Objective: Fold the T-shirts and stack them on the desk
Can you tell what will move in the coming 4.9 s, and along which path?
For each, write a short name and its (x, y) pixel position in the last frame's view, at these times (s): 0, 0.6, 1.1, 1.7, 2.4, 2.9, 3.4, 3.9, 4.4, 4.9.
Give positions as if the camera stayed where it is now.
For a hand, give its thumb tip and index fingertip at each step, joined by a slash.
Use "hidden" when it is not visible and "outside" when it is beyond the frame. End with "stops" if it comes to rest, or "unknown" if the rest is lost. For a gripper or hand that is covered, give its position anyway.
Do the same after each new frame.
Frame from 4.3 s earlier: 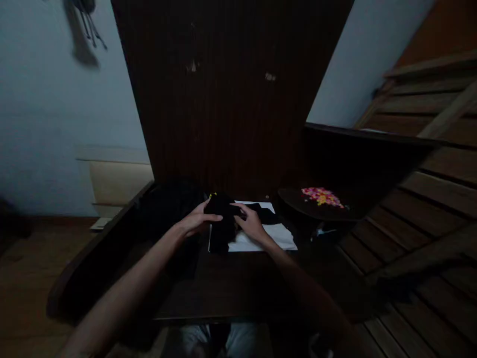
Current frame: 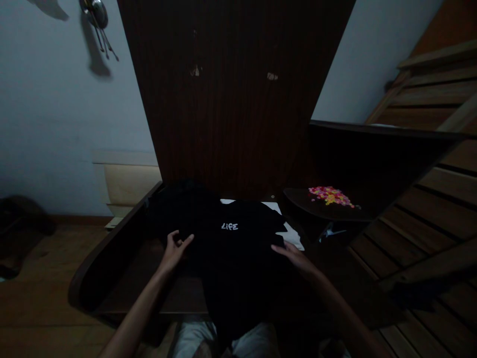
black T-shirt with yellow and white print: (235, 265) (235, 266) (233, 268) (232, 270) (220, 262) (218, 262) (218, 262) (224, 265) (229, 269) (235, 268)
left hand: (193, 235)/(181, 230) (189, 253)/(188, 232) (183, 262)/(188, 232) (179, 258)/(182, 237) (157, 207)/(155, 210) (216, 215)/(215, 217) (200, 197)/(204, 189) (190, 192)/(194, 193) (235, 209)/(237, 207) (246, 211)/(246, 207)
right hand: (273, 244)/(269, 240) (279, 254)/(275, 248) (281, 256)/(277, 252) (284, 271)/(283, 262) (197, 204)/(195, 195) (199, 196)/(197, 194) (202, 196)/(201, 187) (215, 219)/(214, 211) (271, 226)/(275, 232) (276, 225)/(284, 216)

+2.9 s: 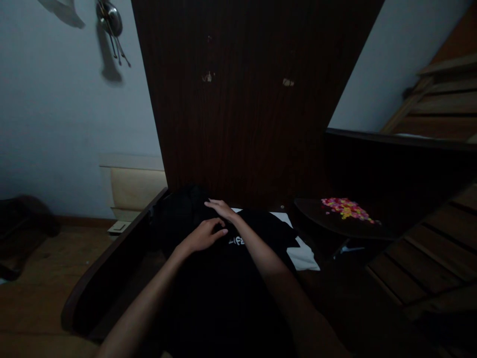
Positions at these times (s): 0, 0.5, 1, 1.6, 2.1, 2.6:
black T-shirt with yellow and white print: (225, 280) (225, 278) (231, 282) (235, 286) (242, 285) (242, 284)
left hand: (224, 227)/(222, 229) (207, 206)/(211, 197) (196, 200)/(200, 201) (243, 219)/(244, 217) (254, 222)/(253, 217) unknown
right hand: (205, 204)/(203, 202) (208, 205)/(207, 195) (221, 229)/(221, 220) (281, 240)/(285, 246) (287, 239)/(294, 229) (281, 248)/(273, 238)

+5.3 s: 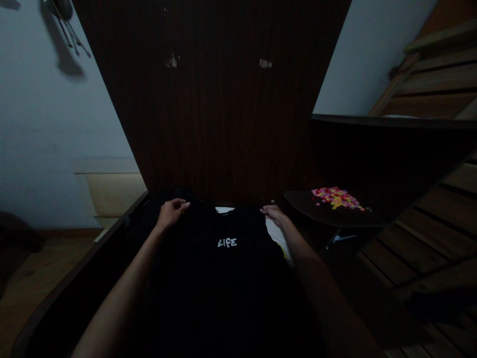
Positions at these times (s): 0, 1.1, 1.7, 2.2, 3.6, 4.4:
black T-shirt with yellow and white print: (225, 288) (227, 295) (233, 305) (234, 309) (230, 323) (231, 317)
left hand: (190, 204)/(187, 205) (185, 202)/(184, 204) (226, 211)/(226, 211) (229, 215)/(228, 212) (246, 263)/(231, 262) (230, 278)/(228, 288)
right hand: (258, 210)/(262, 208) (258, 203)/(261, 202) (228, 212)/(228, 212) (232, 212)/(227, 209) (218, 194)/(219, 199) (223, 194)/(223, 199)

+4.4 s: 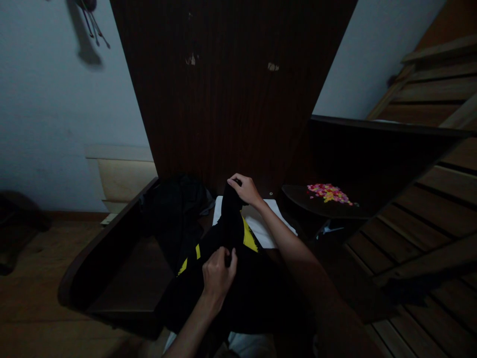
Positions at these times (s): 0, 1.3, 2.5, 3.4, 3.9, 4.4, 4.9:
black T-shirt with yellow and white print: (231, 278) (228, 276) (212, 256) (195, 229) (201, 248) (200, 248) (204, 248)
left hand: (231, 251)/(229, 259) (228, 246)/(216, 234) (194, 224)/(194, 222) (191, 183)/(191, 179) (221, 211)/(219, 209) (224, 208)/(218, 214) (219, 212)/(217, 212)
right hand: (228, 180)/(228, 185) (230, 181)/(230, 186) (240, 180)/(239, 183) (251, 172)/(256, 182) (254, 202)/(257, 207) (258, 217)/(258, 212) (264, 217)/(272, 218)

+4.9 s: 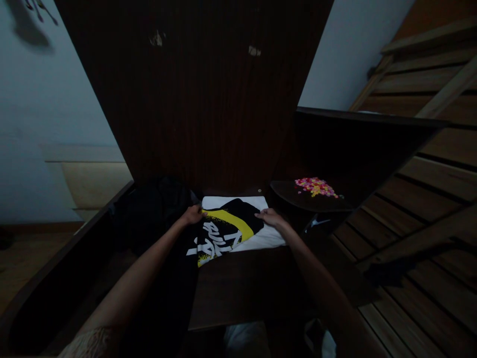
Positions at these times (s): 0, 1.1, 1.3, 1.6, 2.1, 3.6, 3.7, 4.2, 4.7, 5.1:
left hand: (206, 214)/(204, 214) (204, 215)/(204, 212) (204, 215)/(204, 212) (204, 215)/(204, 212) (204, 215)/(204, 213) (206, 212)/(202, 213) (206, 213)/(202, 213) (202, 213)/(203, 212) (188, 266)/(185, 266) (183, 273)/(179, 270)
right hand: (253, 216)/(261, 217) (259, 208)/(261, 209) (255, 209)/(259, 206) (251, 210)/(255, 208) (254, 218)/(253, 211) (254, 228)/(246, 211) (254, 228)/(247, 212) (254, 217)/(256, 212) (243, 205)/(246, 206) (234, 201)/(236, 202)

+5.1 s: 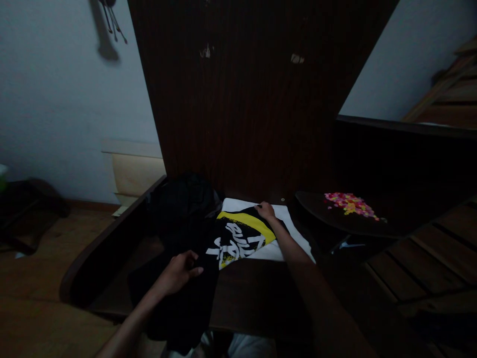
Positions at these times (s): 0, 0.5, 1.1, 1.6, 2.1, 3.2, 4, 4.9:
black T-shirt with yellow and white print: (210, 254) (203, 253) (201, 252) (211, 243) (220, 234) (219, 236) (214, 242) (219, 243)
left hand: (201, 268)/(197, 264) (173, 251)/(170, 245) (164, 261)/(162, 257) (155, 230)/(150, 233) (178, 196)/(171, 198) (169, 223)/(166, 226) (149, 238)/(145, 226) (145, 252)/(143, 256)
right hand: (254, 206)/(256, 207) (259, 204)/(260, 204) (264, 202)/(264, 201) (304, 206)/(304, 209) (287, 210)/(287, 212) unknown

